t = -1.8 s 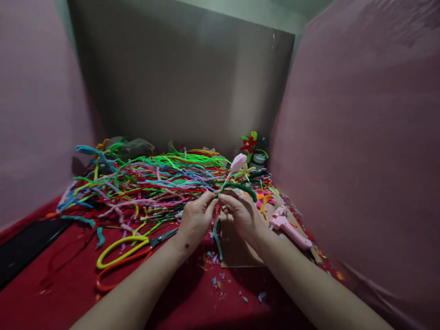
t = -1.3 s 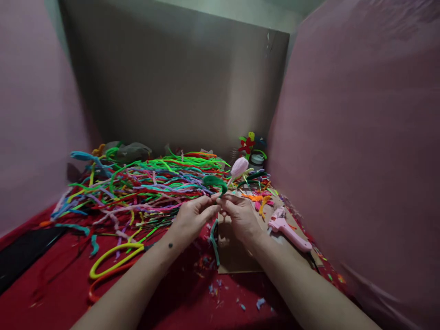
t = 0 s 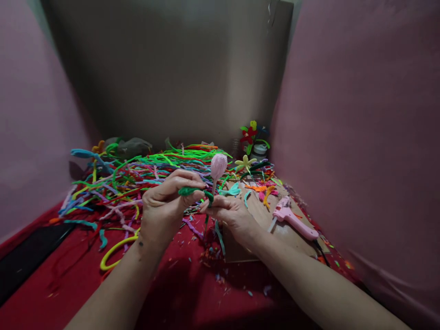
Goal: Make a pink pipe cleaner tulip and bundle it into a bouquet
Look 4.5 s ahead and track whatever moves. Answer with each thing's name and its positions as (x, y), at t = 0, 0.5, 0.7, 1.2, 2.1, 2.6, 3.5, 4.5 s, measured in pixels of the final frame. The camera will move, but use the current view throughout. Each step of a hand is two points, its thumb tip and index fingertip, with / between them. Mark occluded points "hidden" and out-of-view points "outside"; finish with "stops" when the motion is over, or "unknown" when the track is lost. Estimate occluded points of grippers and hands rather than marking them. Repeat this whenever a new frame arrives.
pink pipe cleaner tulip with green leaf: (214, 185) (213, 186) (213, 187) (227, 180) (236, 179) (236, 174) (232, 178) (231, 173)
left hand: (202, 192)/(202, 189) (200, 189)/(200, 189) (201, 189)/(202, 191) (213, 191)/(201, 166) (219, 199)/(224, 202) (223, 196)/(219, 207) (218, 204)/(220, 200) (224, 204)/(224, 212)
right hand: (207, 211)/(201, 210) (208, 211)/(201, 212) (206, 213)/(200, 214) (216, 203)/(213, 201) (221, 198)/(217, 196) (223, 198)/(217, 191) (226, 196)/(226, 192) (225, 200)/(220, 197)

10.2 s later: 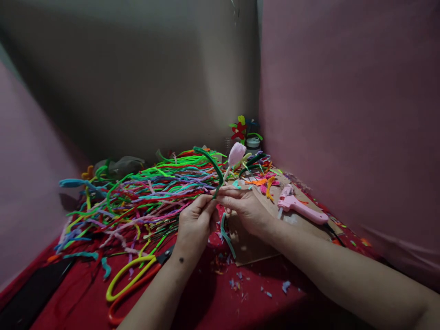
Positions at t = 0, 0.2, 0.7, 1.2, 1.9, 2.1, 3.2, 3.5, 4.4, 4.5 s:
left hand: (219, 202)/(220, 207) (220, 201)/(219, 208) (220, 201)/(219, 212) (221, 204)/(223, 208) (221, 204)/(222, 213) (221, 206)/(223, 215) (216, 200)/(217, 200) (201, 197)/(201, 196) (217, 205)/(219, 206) (217, 204)/(220, 204)

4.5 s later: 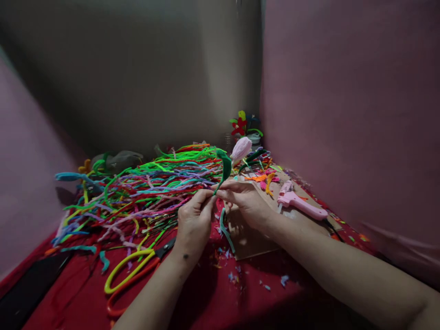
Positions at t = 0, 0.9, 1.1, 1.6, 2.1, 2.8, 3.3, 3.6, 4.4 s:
left hand: (216, 198)/(219, 199) (222, 197)/(227, 201) (219, 194)/(221, 194) (209, 191)/(207, 189) (204, 187)/(206, 190) (216, 193)/(211, 191) (220, 201)/(222, 205) (221, 195)/(219, 202) (223, 200)/(220, 198)

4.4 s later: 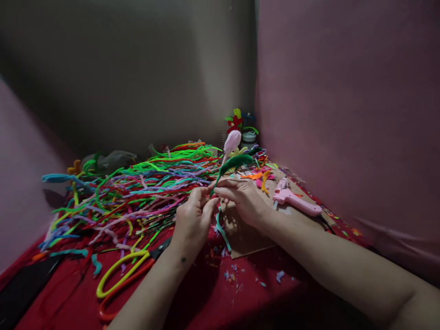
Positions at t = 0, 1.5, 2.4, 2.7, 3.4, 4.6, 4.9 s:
left hand: (218, 199)/(215, 197) (214, 198)/(218, 200) (213, 190)/(217, 202) (204, 191)/(205, 189) (203, 186)/(204, 192) (205, 189)/(200, 186) (215, 199)/(215, 194)
right hand: (214, 191)/(210, 189) (214, 191)/(211, 188) (217, 189)/(212, 187) (217, 188)/(212, 187) (216, 189)/(211, 188) (216, 189)/(212, 189) (215, 190)/(217, 198)

